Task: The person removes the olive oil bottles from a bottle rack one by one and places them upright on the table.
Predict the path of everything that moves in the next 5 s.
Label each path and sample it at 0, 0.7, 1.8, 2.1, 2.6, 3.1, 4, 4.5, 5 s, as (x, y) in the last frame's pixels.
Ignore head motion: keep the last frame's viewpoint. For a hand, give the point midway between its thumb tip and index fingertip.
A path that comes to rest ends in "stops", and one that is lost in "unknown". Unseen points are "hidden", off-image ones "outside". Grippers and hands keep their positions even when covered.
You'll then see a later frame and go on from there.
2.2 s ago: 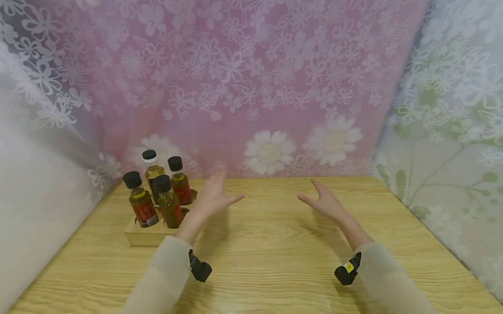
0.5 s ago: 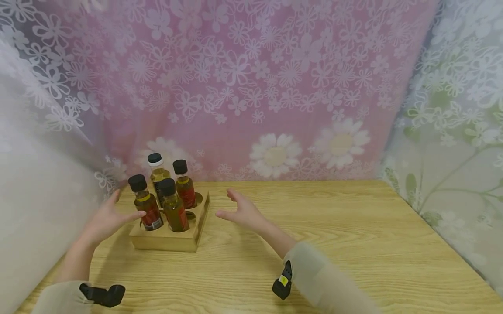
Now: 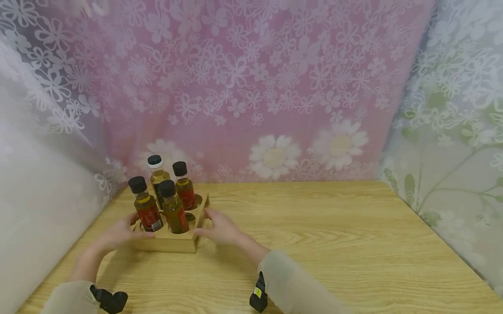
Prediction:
wooden bottle rack: (170, 229) (170, 229) (176, 231) (182, 231) (194, 231) (209, 229) (221, 227) stops
olive oil bottle with red label: (174, 209) (174, 209) (179, 211) (186, 212) (200, 211) (217, 209) (231, 209) stops
olive oil bottle with red label: (185, 188) (185, 188) (190, 189) (196, 190) (209, 189) (224, 187) (236, 184) stops
olive oil bottle with red label: (146, 207) (147, 206) (152, 209) (159, 210) (173, 208) (189, 206) (202, 206) stops
olive oil bottle with black label: (160, 181) (159, 181) (164, 183) (170, 183) (184, 183) (200, 183) (212, 182) stops
left hand: (155, 222) (157, 224) (164, 227) (171, 228) (183, 225) (197, 222) (208, 221) stops
right hand: (204, 218) (198, 223) (204, 224) (210, 225) (223, 224) (239, 222) (252, 220) (242, 206) (233, 206)

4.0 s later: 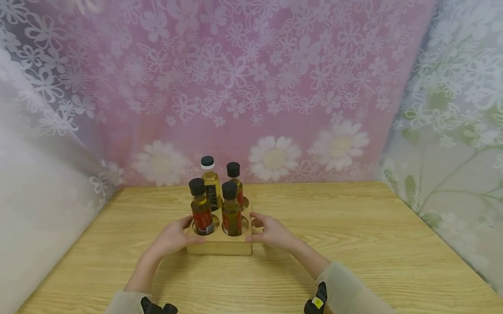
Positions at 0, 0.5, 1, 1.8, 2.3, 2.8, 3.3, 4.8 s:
olive oil bottle with red label: (231, 212) (231, 211) (232, 211) (244, 188) (277, 181) (312, 182) (326, 187) (329, 190)
right hand: (252, 223) (242, 209) (233, 210) (248, 185) (281, 175) (317, 174) (333, 177) (339, 179)

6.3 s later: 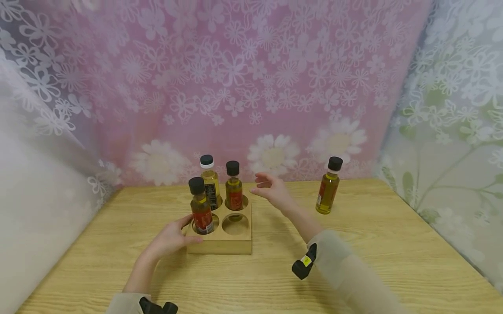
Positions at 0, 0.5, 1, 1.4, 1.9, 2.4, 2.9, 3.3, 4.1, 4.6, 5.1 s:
olive oil bottle with red label: (233, 188) (234, 188) (234, 188) (240, 187) (246, 178) (261, 173) (284, 177) (302, 183) (334, 199) (342, 205) (345, 207)
right hand: (258, 182) (241, 183) (237, 185) (242, 184) (250, 173) (266, 167) (289, 169) (307, 176) (339, 190) (347, 196) (350, 199)

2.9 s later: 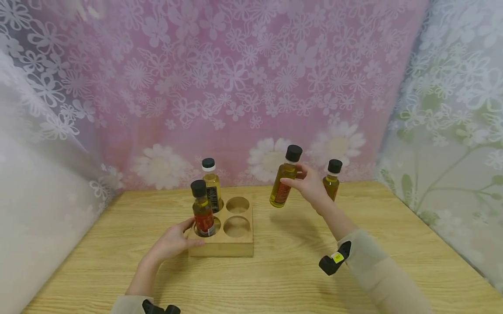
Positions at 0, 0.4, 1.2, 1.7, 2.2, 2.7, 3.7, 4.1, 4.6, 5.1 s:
olive oil bottle with red label: (284, 179) (303, 185) (334, 201) (342, 207) stops
right hand: (289, 172) (307, 178) (339, 192) (347, 198) (350, 201) (352, 200) (351, 198) (318, 192) (286, 189) (258, 191)

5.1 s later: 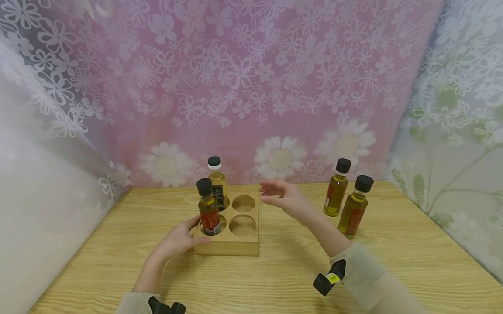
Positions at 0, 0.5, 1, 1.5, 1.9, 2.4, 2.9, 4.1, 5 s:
olive oil bottle with red label: (208, 208) (208, 208) (208, 208) (208, 209) (209, 209) (210, 206) (219, 198) (275, 179) (294, 187)
right hand: (264, 191) (243, 192) (225, 199) (214, 204) (213, 204) (214, 201) (223, 188) (279, 172) (298, 178)

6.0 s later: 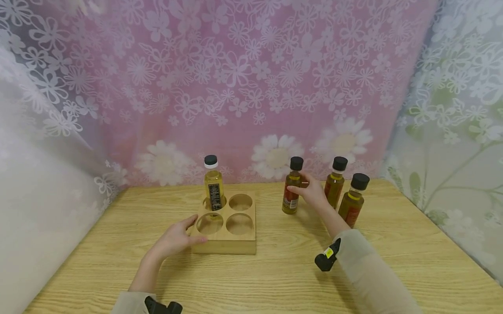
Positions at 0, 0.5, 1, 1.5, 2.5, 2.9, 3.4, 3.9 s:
right hand: (297, 178) (301, 182) (305, 183) (282, 179) (235, 178) (224, 176) (221, 178) (218, 179)

